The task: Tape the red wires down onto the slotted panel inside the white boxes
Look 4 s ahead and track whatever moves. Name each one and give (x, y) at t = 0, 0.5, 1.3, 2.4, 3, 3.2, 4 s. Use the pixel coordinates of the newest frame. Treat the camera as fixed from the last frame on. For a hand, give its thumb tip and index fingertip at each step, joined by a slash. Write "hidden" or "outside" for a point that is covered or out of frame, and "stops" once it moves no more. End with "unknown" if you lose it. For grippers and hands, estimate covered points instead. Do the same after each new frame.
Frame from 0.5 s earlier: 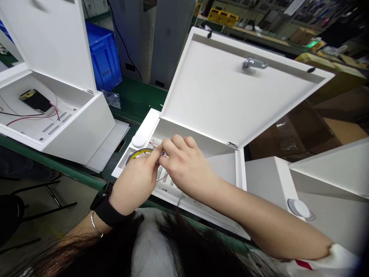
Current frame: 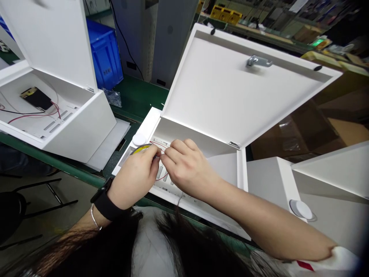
roll of 3M double-sided tape: (142, 151) (144, 144) (144, 152) (145, 151) (148, 149) (152, 152) (164, 161)
left hand: (157, 158)/(160, 159) (146, 142)/(144, 142) (143, 150)/(142, 141) (145, 149)/(143, 140) (148, 152)/(147, 137) (155, 157)/(157, 140) (172, 169)/(180, 155)
right hand: (165, 158)/(166, 165) (166, 152)/(165, 156) (166, 164)/(167, 164) (168, 164)/(168, 162) (165, 170)/(169, 164) (171, 163)/(175, 157) (180, 168)/(178, 175)

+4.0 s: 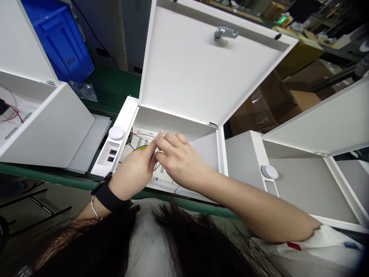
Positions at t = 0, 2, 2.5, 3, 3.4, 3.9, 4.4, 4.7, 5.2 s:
roll of 3M double-sided tape: (144, 150) (127, 139) (99, 161) (60, 192) (89, 176) stops
left hand: (154, 157)/(160, 142) (119, 136)/(121, 131) unknown
right hand: (159, 154)/(159, 161) (168, 159)/(169, 158) stops

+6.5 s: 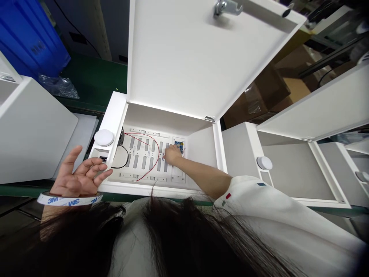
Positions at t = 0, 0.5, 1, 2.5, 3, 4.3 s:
roll of 3M double-sided tape: (69, 200) (61, 223) (70, 191) (77, 215) (78, 216) (80, 218)
left hand: (80, 171)/(81, 146) (94, 188)/(48, 158) (63, 157)/(58, 143) (96, 161)/(87, 151) (96, 161)/(89, 151) (111, 160)/(116, 154)
right hand: (164, 156)/(166, 154) (165, 153)/(164, 151) (165, 153)/(163, 153) (166, 152)/(164, 154) (167, 153)/(164, 154) (151, 148)/(150, 149)

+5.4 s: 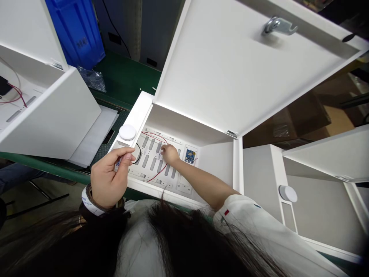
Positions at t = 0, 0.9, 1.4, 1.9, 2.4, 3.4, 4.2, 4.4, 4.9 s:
roll of 3M double-sided tape: (99, 205) (98, 204) (91, 201) (94, 199) (93, 198) (93, 198) (88, 200) (83, 204) (75, 213)
left hand: (130, 156)/(134, 149) (133, 154)/(134, 151) (123, 148)/(123, 135) (125, 153)/(128, 144) (125, 154)/(129, 144) (125, 153)/(129, 145) (128, 150)/(127, 148) (118, 148)/(117, 145) (105, 148)/(111, 146)
right hand: (163, 152)/(161, 151) (158, 160)/(156, 160) (144, 148)/(144, 148) (148, 147)/(147, 147) (150, 148)/(147, 149) (149, 147)/(147, 148) (129, 144)/(129, 144) (149, 144)/(150, 146) (164, 161)/(162, 150)

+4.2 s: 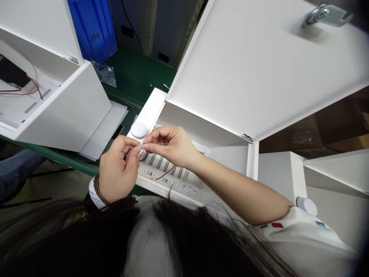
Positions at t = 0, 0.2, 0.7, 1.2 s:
roll of 3M double-sided tape: (101, 196) (96, 199) (88, 207) (81, 218)
left hand: (140, 148)/(139, 147) (130, 146)/(129, 143) (118, 145)/(123, 143) (114, 150)/(118, 150)
right hand: (143, 143)/(141, 143) (158, 143)/(159, 144) (171, 160)/(169, 149) (183, 163)/(180, 162)

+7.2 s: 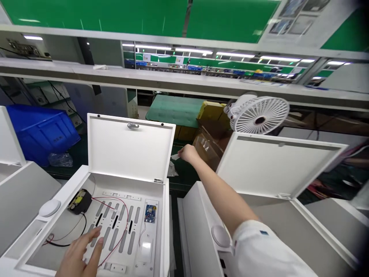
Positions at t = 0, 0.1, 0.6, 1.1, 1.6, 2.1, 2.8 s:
bunch of small white plastic strips: (175, 156) (182, 157) (79, 223) (41, 233) (23, 219) (18, 222) (22, 222)
left hand: (100, 237)/(97, 228) (101, 234)/(98, 223) (79, 219)/(99, 205) (53, 214)/(57, 216) (36, 212)/(42, 210) (28, 213)/(35, 209) (33, 214)/(37, 211)
right hand: (182, 156)/(182, 154) (187, 157)/(186, 155) (87, 230)/(90, 216) (58, 227)/(51, 222) (86, 207)/(80, 209) (108, 216)/(105, 218) (106, 219)/(107, 221)

